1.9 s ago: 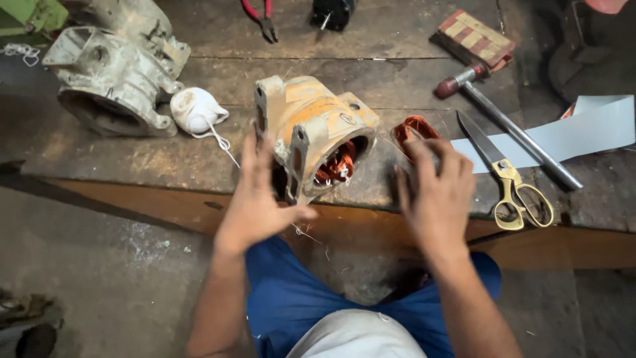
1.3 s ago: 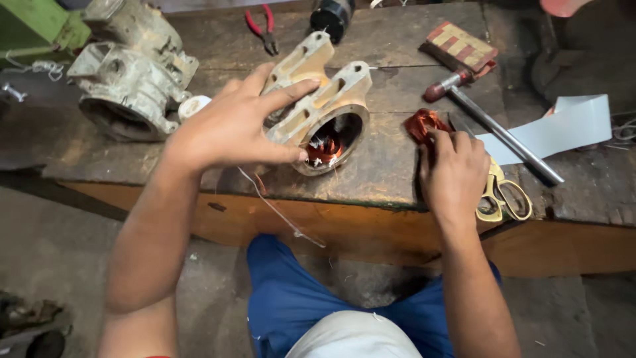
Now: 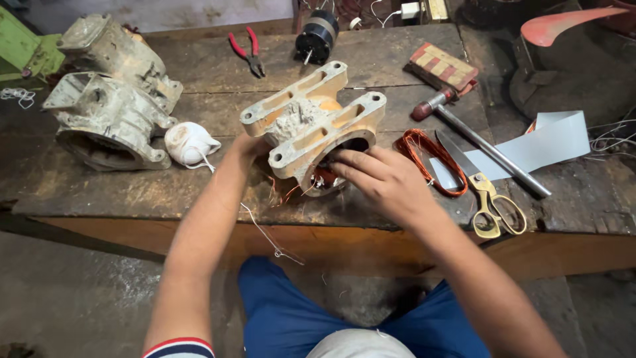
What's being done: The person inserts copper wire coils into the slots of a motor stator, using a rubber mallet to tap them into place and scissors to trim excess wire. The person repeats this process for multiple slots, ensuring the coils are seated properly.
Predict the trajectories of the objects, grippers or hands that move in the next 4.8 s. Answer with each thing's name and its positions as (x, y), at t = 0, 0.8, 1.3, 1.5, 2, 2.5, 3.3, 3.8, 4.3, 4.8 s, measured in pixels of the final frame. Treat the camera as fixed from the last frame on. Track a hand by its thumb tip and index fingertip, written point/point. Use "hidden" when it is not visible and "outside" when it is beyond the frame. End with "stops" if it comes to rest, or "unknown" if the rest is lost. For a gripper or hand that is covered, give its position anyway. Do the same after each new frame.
orange and grey motor stator housing: (311, 129) (311, 135) (310, 137) (313, 138) (309, 137) (312, 137) (312, 135) (315, 137) stops
copper stator winding coil: (323, 176) (317, 178) (323, 179) (335, 173) (336, 171) (339, 170) (332, 171) (321, 164) (325, 157) (328, 162)
left hand: (294, 118)/(301, 103) (296, 118)/(304, 102) (297, 118)/(305, 103) (293, 118)/(301, 103) (285, 118)/(296, 104) (286, 115)/(299, 102) (292, 122)/(306, 108) (295, 120)/(311, 107) stops
right hand: (357, 184)/(334, 162) (346, 193)/(332, 169) (333, 168)/(343, 156) (352, 168)/(356, 156) (349, 186)/(346, 163) (351, 187)/(350, 161) (346, 174)/(349, 160) (339, 168)/(345, 156) (342, 165)/(347, 157) (344, 171)/(352, 156)

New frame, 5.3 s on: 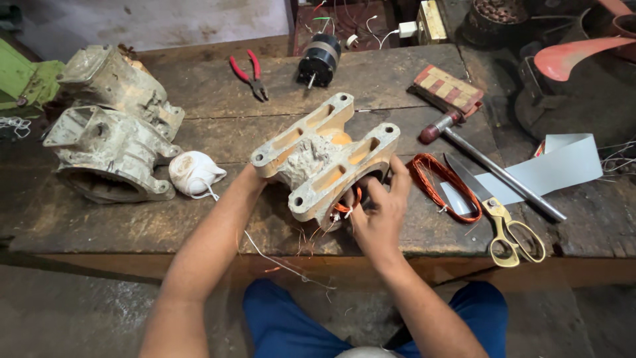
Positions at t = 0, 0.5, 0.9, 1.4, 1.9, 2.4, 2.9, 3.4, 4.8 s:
left hand: (298, 144)/(316, 129) (299, 143)/(317, 128) (301, 142)/(319, 126) (299, 141)/(317, 125) (298, 143)/(317, 125) (300, 139)/(320, 122) (303, 137)/(326, 120) unknown
right hand: (347, 192)/(358, 180) (359, 198)/(364, 182) (359, 203)/(363, 186) (354, 202)/(362, 187) (353, 199)/(364, 185) (357, 200)/(366, 183) (356, 200)/(365, 184) (344, 195)/(358, 183) (362, 201)/(365, 183)

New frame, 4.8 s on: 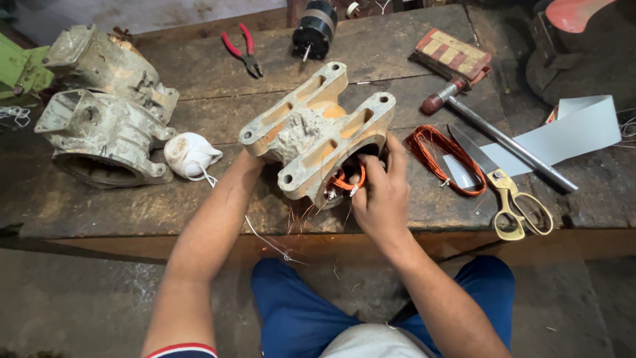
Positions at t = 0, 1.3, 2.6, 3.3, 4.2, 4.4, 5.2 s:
copper stator winding coil: (348, 179) (341, 176) (337, 175) stops
right hand: (358, 174)/(360, 155) (352, 179)/(358, 162) (346, 178)/(355, 163) (347, 175)/(355, 162) (351, 178)/(358, 159) (348, 176)/(357, 161) (347, 174)/(357, 158)

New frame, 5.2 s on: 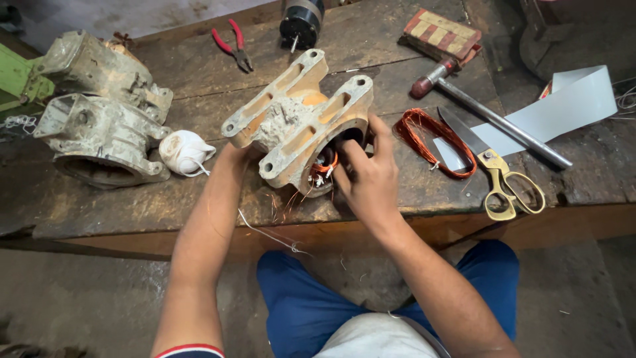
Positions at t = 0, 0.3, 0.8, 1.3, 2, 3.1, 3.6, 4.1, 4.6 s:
copper stator winding coil: (324, 164) (327, 164) (328, 168) (334, 167) (333, 169) (327, 172) (332, 171) (331, 175) (333, 168)
right hand: (337, 162)/(345, 144) (339, 162)/(345, 141) (335, 162)/(344, 144) (341, 162)/(347, 145) (341, 162)/(340, 144) (339, 169)/(332, 150) (344, 177)/(340, 158) (332, 176)/(346, 159) (453, 185)/(450, 173)

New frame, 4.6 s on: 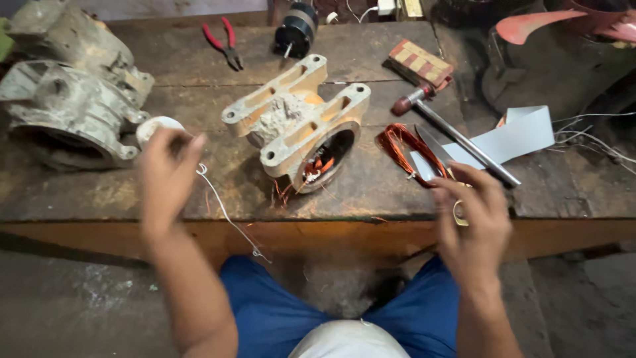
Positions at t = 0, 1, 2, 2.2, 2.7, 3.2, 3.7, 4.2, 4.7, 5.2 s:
brass-handled scissors: (449, 169) (472, 200) (453, 282) (445, 268) (440, 225) (443, 222) (477, 229) (476, 183) stops
long pale insulation paper sheet: (492, 144) (503, 157) (516, 162) (525, 162) (514, 161) (514, 162) (503, 165) stops
small insulation paper strip: hidden hidden hidden hidden hidden (442, 168) (422, 229) (384, 282) (349, 274) (346, 269)
left hand: (202, 140)/(189, 142) (450, 223)/(445, 178) (472, 198)/(463, 191) (452, 174)/(446, 152) (444, 172)/(446, 143) (443, 172)/(443, 142) (421, 212)/(419, 198) (369, 277)/(368, 269) (341, 266)/(343, 264) (330, 252)/(325, 251)
right hand: (437, 187)/(436, 177) (460, 250)/(468, 233) (443, 318)/(445, 324) (442, 303)/(435, 306) (437, 252)/(432, 262) (436, 257)/(435, 267) (469, 268)/(487, 271) (394, 289)/(394, 268) (364, 279)/(364, 271) (345, 276)/(346, 258)

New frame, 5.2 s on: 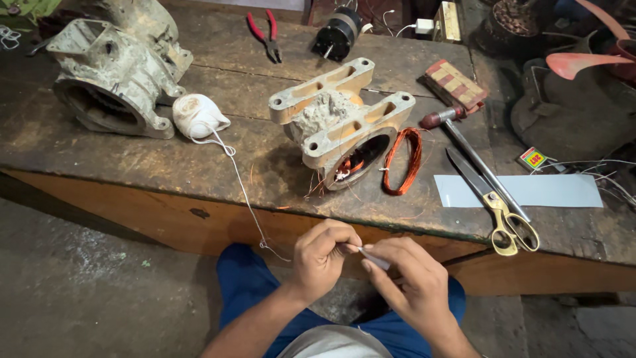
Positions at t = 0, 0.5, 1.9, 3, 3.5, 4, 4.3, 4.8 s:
orange and grey motor stator housing: (341, 123) (341, 123) (327, 125) stops
copper stator winding coil: (349, 167) (349, 167) (349, 167) (349, 167) (349, 167) (349, 167) (349, 167) (336, 168)
small insulation paper strip: (372, 258) (406, 183) (389, 171) (393, 174) (392, 174) (386, 176) (369, 173) hidden
left hand: (356, 241)/(354, 238) (269, 115)/(271, 99) (313, 116)/(324, 106) (301, 108)/(311, 98) (301, 112)/(311, 102) (303, 110)/(313, 100) stops
right hand: (369, 265)/(373, 247) (410, 189)/(418, 174) (394, 179)/(401, 172) (398, 181)/(405, 175) (398, 182)/(405, 175) (393, 188)/(397, 174) (374, 192)/(372, 165) (366, 169)/(354, 153)

